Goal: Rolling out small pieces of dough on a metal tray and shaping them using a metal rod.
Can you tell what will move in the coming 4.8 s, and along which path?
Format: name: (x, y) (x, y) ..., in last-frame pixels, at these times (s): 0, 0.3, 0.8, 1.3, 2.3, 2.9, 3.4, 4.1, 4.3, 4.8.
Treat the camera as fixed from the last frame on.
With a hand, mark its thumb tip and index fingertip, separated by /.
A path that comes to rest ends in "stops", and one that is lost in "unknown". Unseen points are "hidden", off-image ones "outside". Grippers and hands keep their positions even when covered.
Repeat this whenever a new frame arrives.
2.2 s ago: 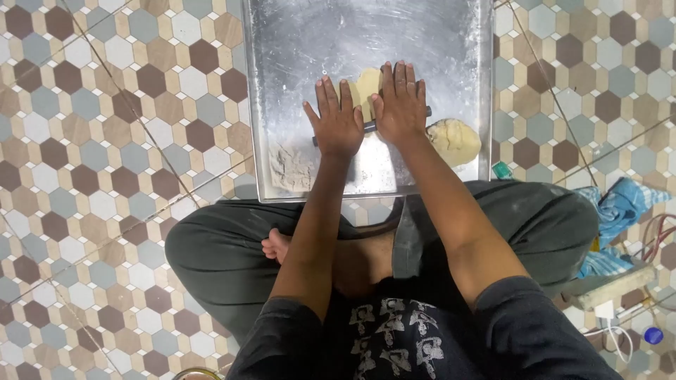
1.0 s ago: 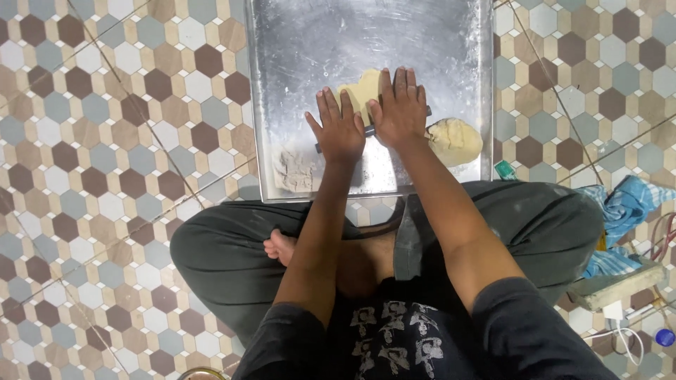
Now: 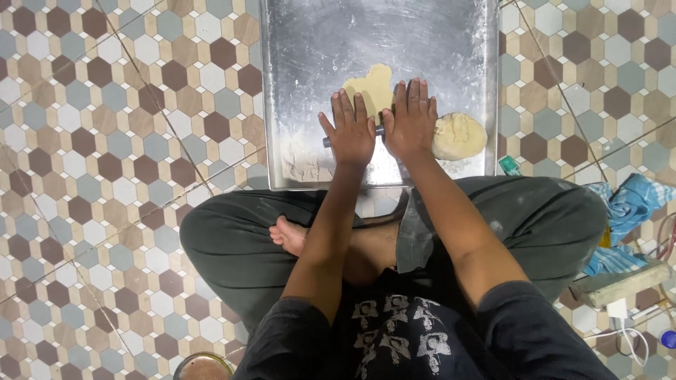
dark metal rod: (378, 131) (379, 116) (378, 117) (384, 137) (386, 151) stops
small scrap of dough: hidden hidden hidden hidden (394, 114) (394, 116) (394, 118) (395, 118) (399, 112) (377, 117)
left hand: (372, 118)/(358, 96) (366, 95)/(349, 71) (373, 100)/(357, 74) (385, 132)/(369, 105) (319, 144)/(317, 128) (312, 132)/(314, 119) (315, 133)/(317, 120) (318, 131)/(319, 117) stops
right hand: (383, 110)/(401, 85) (378, 83)/(398, 51) (382, 92)/(403, 59) (388, 117)/(409, 88) (388, 131)/(393, 102) (395, 131)/(390, 108) (397, 132)/(390, 111) (399, 131)/(393, 108) (405, 121)/(409, 95) (381, 130)/(379, 108)

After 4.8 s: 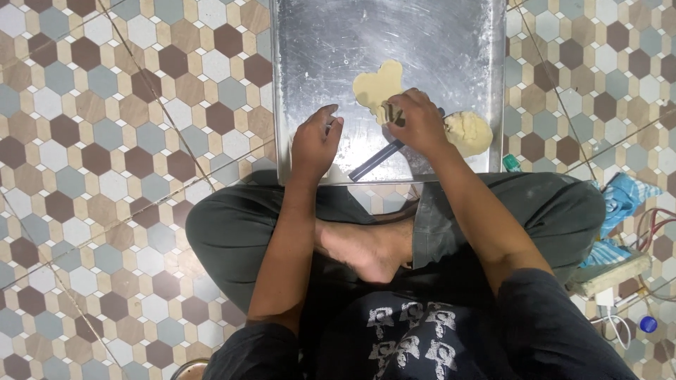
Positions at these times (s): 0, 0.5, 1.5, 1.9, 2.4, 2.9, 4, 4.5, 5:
left hand: (339, 120)/(337, 107) (341, 121)/(339, 109) (369, 116)/(372, 79) (377, 119)/(372, 90) (375, 118)/(372, 96) (367, 107)/(372, 102) (376, 128)/(378, 104) stops
right hand: (391, 125)/(391, 103) (384, 120)/(380, 97) (394, 148)/(387, 145) (391, 152)/(384, 146) stops

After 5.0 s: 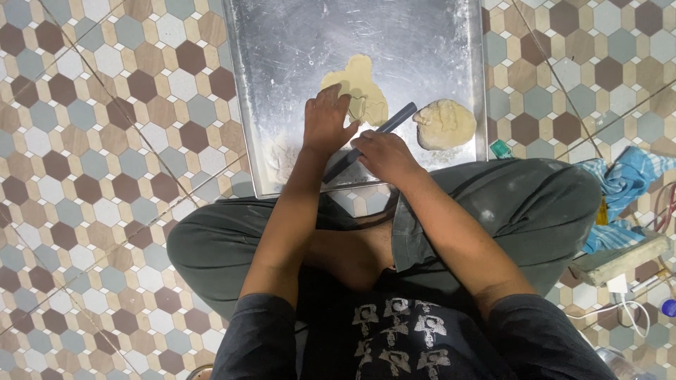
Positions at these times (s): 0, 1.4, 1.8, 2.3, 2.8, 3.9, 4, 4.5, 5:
left hand: (357, 123)/(348, 98) (359, 123)/(351, 94) (356, 122)/(350, 96) (360, 123)/(350, 99) (360, 124)/(348, 101) (360, 122)/(347, 101) (360, 122)/(348, 102) (352, 123)/(342, 88) (336, 116)/(335, 110)

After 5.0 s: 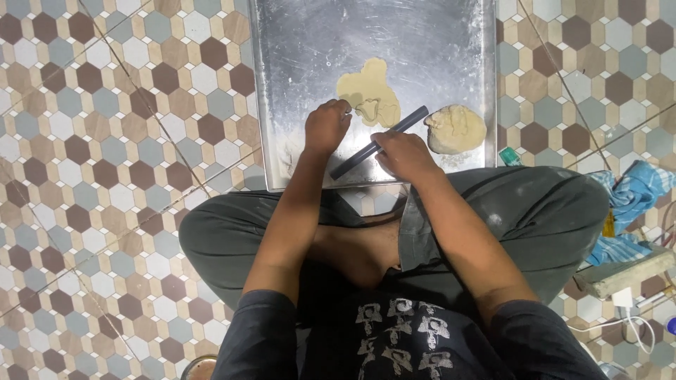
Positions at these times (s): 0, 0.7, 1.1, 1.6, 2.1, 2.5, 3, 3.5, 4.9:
dark metal rod: (379, 142) (376, 142) (377, 141) (377, 144) (372, 138) (368, 123) (367, 113) (367, 117) (359, 113)
left hand: (348, 116)/(348, 111) (346, 113)/(349, 109) (352, 115)/(343, 119) (353, 164)/(351, 157) (348, 153)/(341, 148) (344, 117)/(329, 129) (344, 123)/(337, 115) (340, 129)/(335, 120) (350, 103)/(336, 81)
right hand: (381, 156)/(377, 138) (378, 156)/(373, 137) (383, 156)/(375, 138) (385, 156)/(375, 141) (381, 140)/(377, 131) (386, 125)/(388, 115) (387, 115)/(387, 103) (386, 121)/(386, 106) (364, 98)/(376, 73)

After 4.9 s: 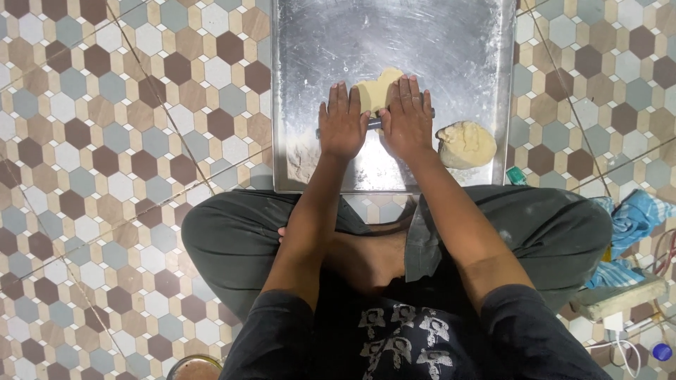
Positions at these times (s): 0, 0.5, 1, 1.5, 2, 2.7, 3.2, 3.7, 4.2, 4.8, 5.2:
left hand: (367, 112)/(354, 89) (362, 98)/(350, 72) (364, 102)/(352, 77) (363, 111)/(351, 87) (358, 106)/(348, 83) (358, 95)/(344, 66) (360, 110)/(348, 87) (359, 115)/(345, 92) (357, 98)/(342, 71) (359, 113)/(344, 86) (359, 115)/(345, 91)
right hand: (382, 108)/(395, 85) (380, 96)/(393, 62) (383, 100)/(399, 68) (385, 112)/(401, 88) (393, 101)/(405, 74) (393, 86)/(409, 50) (394, 100)/(409, 71) (393, 108)/(410, 80) (394, 89)/(413, 56) (396, 103)/(415, 71) (396, 106)/(415, 80)

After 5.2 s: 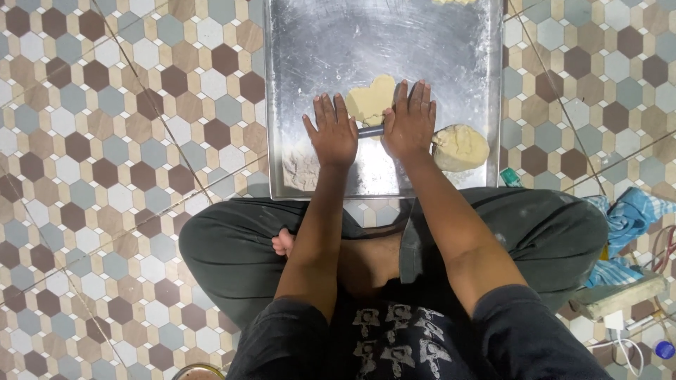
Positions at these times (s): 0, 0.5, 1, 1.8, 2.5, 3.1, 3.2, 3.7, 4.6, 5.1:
dark metal rod: (373, 131) (369, 118) (370, 124) (371, 125) (371, 124) (371, 128) (370, 127) (368, 120) (370, 130) (368, 117)
left hand: (352, 119)/(338, 96) (347, 96)/(331, 72) (348, 110)/(331, 84) (349, 109)/(336, 88) (349, 107)/(333, 80) (350, 114)/(336, 93) (350, 110)/(335, 90) (349, 95)/(330, 70) (350, 116)/(335, 96) (344, 93)/(325, 66)
right hand: (388, 109)/(405, 83) (384, 84)/(403, 53) (388, 96)/(404, 65) (387, 100)/(404, 71) (388, 95)/(406, 63) (387, 104)/(404, 78) (387, 101)/(404, 75) (386, 87)/(406, 56) (385, 106)/(403, 81) (382, 81)/(403, 51)

